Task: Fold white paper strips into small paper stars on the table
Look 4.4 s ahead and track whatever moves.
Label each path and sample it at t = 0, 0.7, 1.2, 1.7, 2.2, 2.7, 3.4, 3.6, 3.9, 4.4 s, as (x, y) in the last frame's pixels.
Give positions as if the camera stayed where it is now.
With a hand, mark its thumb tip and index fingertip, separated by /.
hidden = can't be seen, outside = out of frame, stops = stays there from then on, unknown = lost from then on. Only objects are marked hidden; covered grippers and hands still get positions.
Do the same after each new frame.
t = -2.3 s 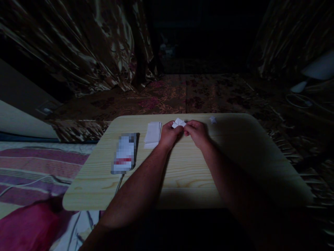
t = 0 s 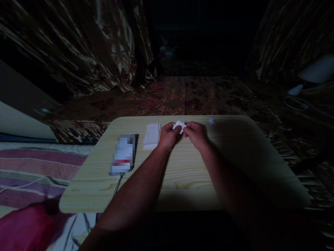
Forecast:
left hand: (182, 126)/(179, 130) (181, 127)/(178, 130) (182, 127)/(180, 131) (178, 124)/(179, 123) (182, 129)/(184, 123) (180, 129)/(181, 123) (180, 128)/(180, 124) stops
right hand: (184, 129)/(184, 130) (184, 129)/(183, 129) (184, 129)/(184, 130) (183, 125)/(183, 125) (181, 126)/(183, 123) (186, 127)/(186, 124) (183, 128)/(183, 127) stops

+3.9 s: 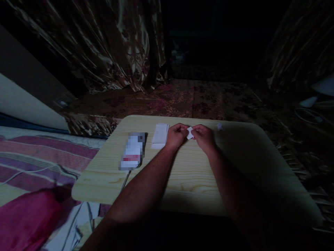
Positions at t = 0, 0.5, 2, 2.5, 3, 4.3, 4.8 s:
left hand: (188, 132)/(188, 130) (188, 130)/(188, 128) (189, 131)/(188, 130) (190, 130)/(186, 123) (190, 131)/(186, 123) (191, 130)/(188, 125) (190, 129)/(187, 126)

